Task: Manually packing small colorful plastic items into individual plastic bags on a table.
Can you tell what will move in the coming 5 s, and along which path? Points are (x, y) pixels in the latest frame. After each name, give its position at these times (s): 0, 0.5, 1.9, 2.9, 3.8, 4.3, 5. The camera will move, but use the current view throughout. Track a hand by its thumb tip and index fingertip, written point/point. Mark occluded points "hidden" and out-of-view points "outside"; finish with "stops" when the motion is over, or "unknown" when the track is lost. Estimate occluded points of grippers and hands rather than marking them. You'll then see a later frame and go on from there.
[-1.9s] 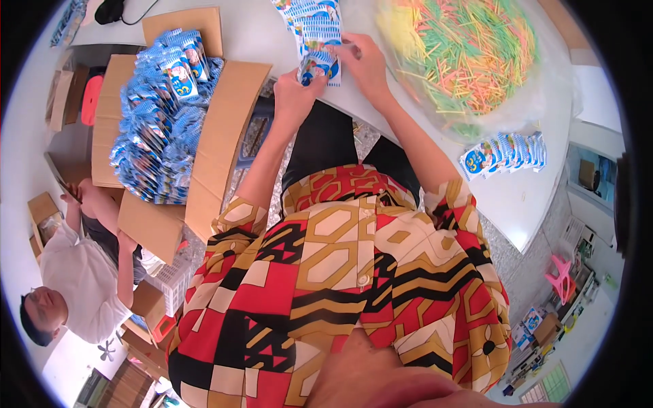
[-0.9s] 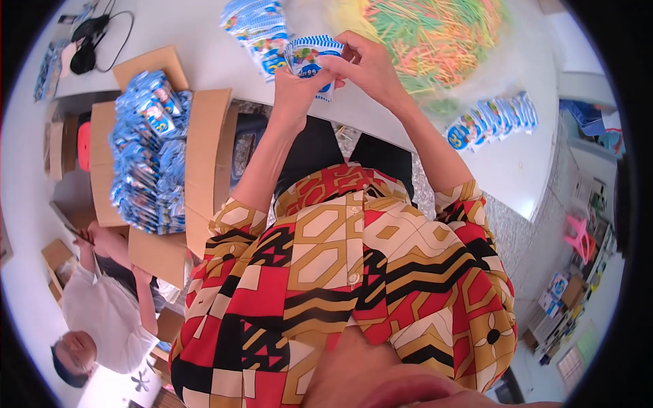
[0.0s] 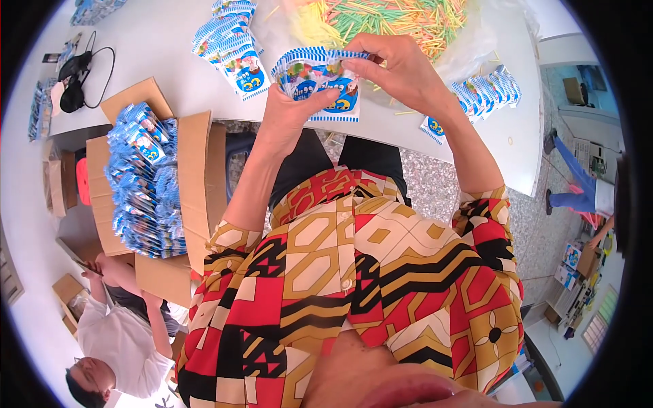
stack of blue and white plastic bags: (300, 73) (297, 72) (296, 74) (299, 63) (328, 65) (330, 65) (336, 68)
blue and white plastic bag: (339, 87) (342, 82) (337, 84) (346, 75) (369, 86) stops
bunch of colorful plastic sticks: hidden hidden hidden (432, 22) (418, 63) (428, 72) (404, 45)
left hand: (336, 93)/(328, 70) (342, 88)/(330, 68) (337, 91)/(325, 70) (347, 87)/(333, 60) (370, 92)/(363, 70) (372, 94)/(365, 73) (375, 95)/(368, 74)
right hand: (347, 65)/(351, 63) (368, 77)/(356, 51) outside (424, 21)/(434, 28) (400, 71)/(397, 59) (410, 82)/(405, 73) (397, 62)/(389, 47)

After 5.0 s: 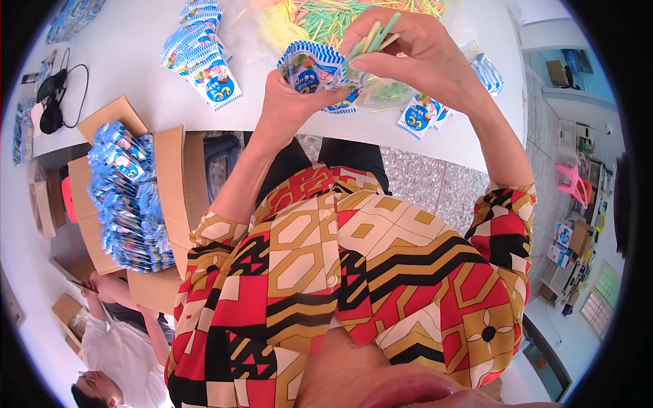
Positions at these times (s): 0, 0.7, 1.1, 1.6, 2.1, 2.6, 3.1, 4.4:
stack of blue and white plastic bags: (303, 69) (298, 61) (290, 61) (250, 84) (211, 141) (237, 101) (247, 93) (268, 85)
blue and white plastic bag: (342, 87) (343, 78) (339, 76) (325, 59) (224, 75) (217, 90) stops
blue and white plastic bag: hidden hidden hidden hidden hidden (256, 106) (292, 103) (314, 90)
bunch of colorful plastic sticks: (370, 43) (357, 51) (346, 50) (326, 51) hidden hidden hidden hidden
left hand: (346, 94)/(337, 72) (342, 86)/(332, 61) (339, 83)/(328, 57) (287, 94)/(281, 79) (224, 133)/(227, 125) (264, 100)/(256, 89) (287, 102)/(275, 80) (310, 92)/(295, 71)
right hand: (364, 61)/(355, 46) (364, 23)/(330, 21) (368, 32)/(340, 18) (351, 48)/(340, 40) (231, 60)/(231, 57) (254, 93)/(260, 86) (291, 75)/(294, 74) (339, 73)/(341, 63)

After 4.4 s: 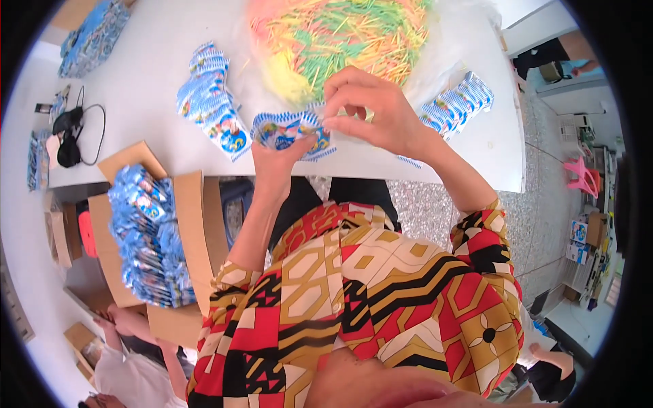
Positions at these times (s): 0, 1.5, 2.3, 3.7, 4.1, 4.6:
stack of blue and white plastic bags: (274, 133) (282, 129) (280, 121) (299, 120) (318, 109) (335, 100)
blue and white plastic bag: (314, 135) (329, 131) (327, 125) (345, 130) (358, 120) (372, 115)
bunch of colorful plastic sticks: hidden hidden (398, 39) (376, 60) (388, 59) (409, 57)
left hand: (312, 136)/(297, 118) (323, 141)/(308, 115) (321, 134)/(312, 109) (336, 134)/(326, 113) (353, 123)/(343, 106) (368, 117)/(358, 102)
right hand: (333, 118)/(334, 109) (371, 7)/(371, 2) (394, 27)/(395, 38) (376, 35)/(370, 35) (458, 5)/(445, 31) (419, 16)/(402, 43)

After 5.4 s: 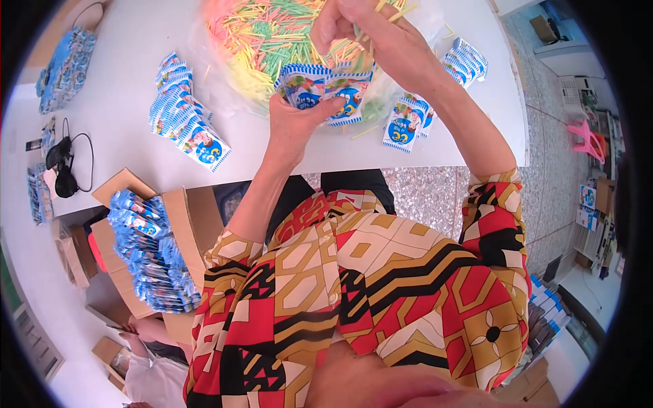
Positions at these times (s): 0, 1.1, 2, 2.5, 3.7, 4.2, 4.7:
stack of blue and white plastic bags: (301, 87) (292, 83) (244, 108) (251, 99) (252, 111) (241, 125) (243, 125)
blue and white plastic bag: (347, 97) (337, 91) (289, 102) (296, 97) (296, 109) (285, 115) (286, 119)
bunch of colorful plastic sticks: (367, 41) (341, 65) hidden hidden hidden hidden hidden
small bunch of green plastic sticks: hidden hidden hidden hidden (306, 65) (277, 76) (272, 86)
left hand: (342, 100)/(330, 79) (334, 93)/(321, 73) (286, 109)/(270, 91) (294, 103)/(280, 86) (293, 113)/(280, 96) (280, 124)/(267, 107) (279, 126)/(266, 109)
right hand: outside/(326, 33) (319, 30)/(294, 32) (311, 7)/outside outside (312, 63)/(307, 61) (282, 73)/(284, 67) (273, 90)/(275, 82)

